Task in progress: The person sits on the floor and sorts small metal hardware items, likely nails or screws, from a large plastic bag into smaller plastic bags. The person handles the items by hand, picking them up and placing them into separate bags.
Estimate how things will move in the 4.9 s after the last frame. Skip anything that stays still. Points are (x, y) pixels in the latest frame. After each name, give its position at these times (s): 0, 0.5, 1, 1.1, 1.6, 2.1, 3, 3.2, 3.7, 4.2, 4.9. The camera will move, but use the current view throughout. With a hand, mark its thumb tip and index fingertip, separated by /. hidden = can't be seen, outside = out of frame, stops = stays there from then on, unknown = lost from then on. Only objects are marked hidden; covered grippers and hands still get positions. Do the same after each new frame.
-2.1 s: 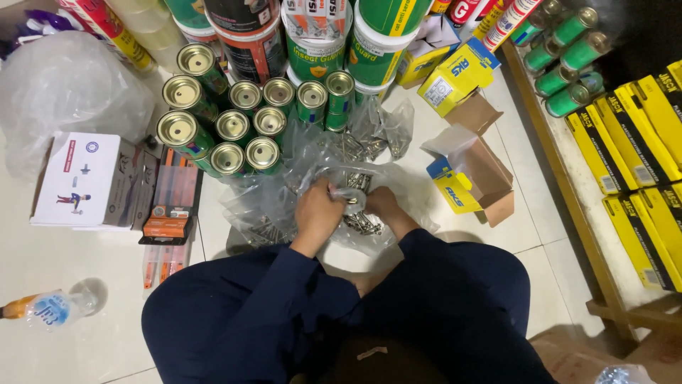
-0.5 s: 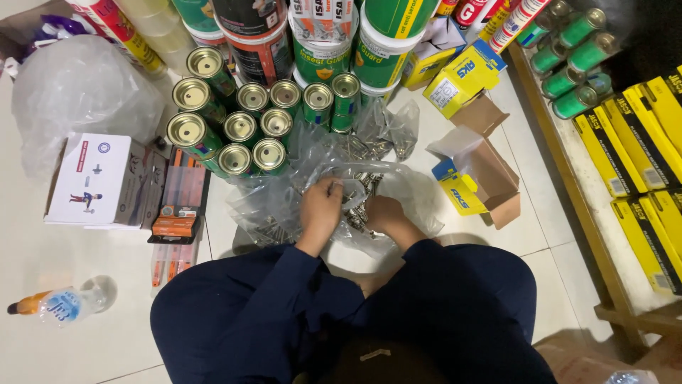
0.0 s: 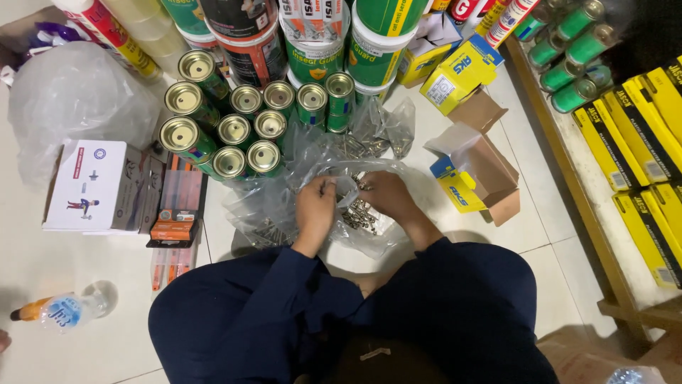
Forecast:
small clear plastic bag: (344, 193) (343, 192) (342, 192) (342, 192) (339, 195) (339, 196) (334, 200) (331, 202) (333, 203) (337, 202) (335, 197)
left hand: (333, 182)/(335, 181) (333, 179)/(336, 178) (330, 180)/(335, 177) (330, 180)/(334, 178) (326, 182)/(332, 177) (327, 185)/(333, 181) (320, 187)/(326, 185) (318, 187)/(325, 186) (319, 189)/(321, 186) (328, 188)/(326, 185) (338, 191)/(332, 184)
right hand: (357, 194)/(361, 190) (359, 192)/(355, 184) (367, 214)/(368, 212) (367, 216)/(366, 211) (366, 215)/(366, 213) (365, 218)/(364, 215) (365, 216)/(365, 217) (367, 216)/(367, 217) (382, 197)/(382, 199) (373, 181)/(371, 173) (344, 199)/(345, 195)

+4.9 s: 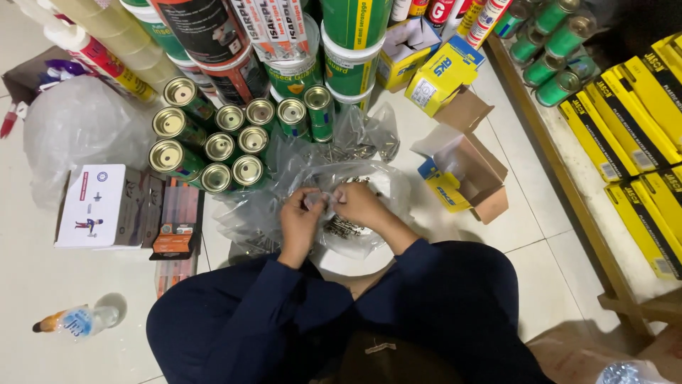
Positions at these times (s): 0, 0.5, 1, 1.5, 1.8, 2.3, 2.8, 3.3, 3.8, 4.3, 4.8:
small clear plastic bag: (323, 204) (327, 205) (332, 205) (331, 206) (332, 205) (336, 204) (337, 204) (333, 203) stops
right hand: (332, 206)/(334, 201) (361, 194)/(362, 190) (361, 209)/(363, 207) (343, 196)/(332, 183) (365, 199)/(368, 199) (357, 197)/(365, 195) (370, 188)/(365, 182) (357, 189)/(348, 183) (363, 224)/(362, 222) (363, 191)/(359, 186) (347, 187)/(345, 175)

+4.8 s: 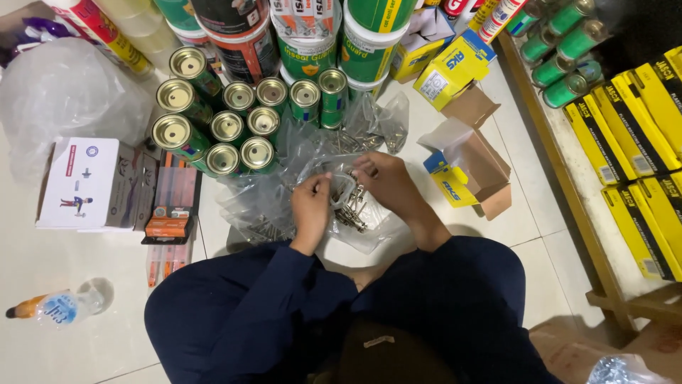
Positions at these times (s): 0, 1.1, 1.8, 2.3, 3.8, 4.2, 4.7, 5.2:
left hand: (328, 175)/(332, 178) (340, 177)/(342, 179) (342, 182)/(347, 178) (344, 182)/(344, 176) (336, 178)/(339, 177) (330, 172)/(335, 172) stops
right hand: (358, 176)/(356, 163) (379, 188)/(379, 187) (350, 185)/(349, 178) (347, 189)/(349, 181) (370, 185)/(369, 180) (358, 175)/(357, 165) (361, 216)/(365, 211) (373, 179)/(380, 177)

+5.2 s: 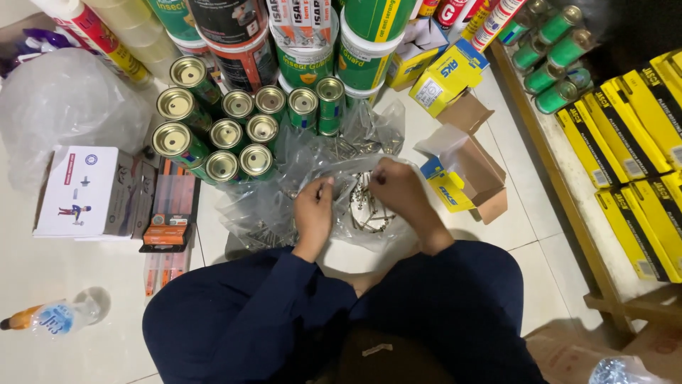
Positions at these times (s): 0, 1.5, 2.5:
right hand: (371, 185)/(378, 183) (370, 201)/(370, 198) (367, 220)/(366, 211)

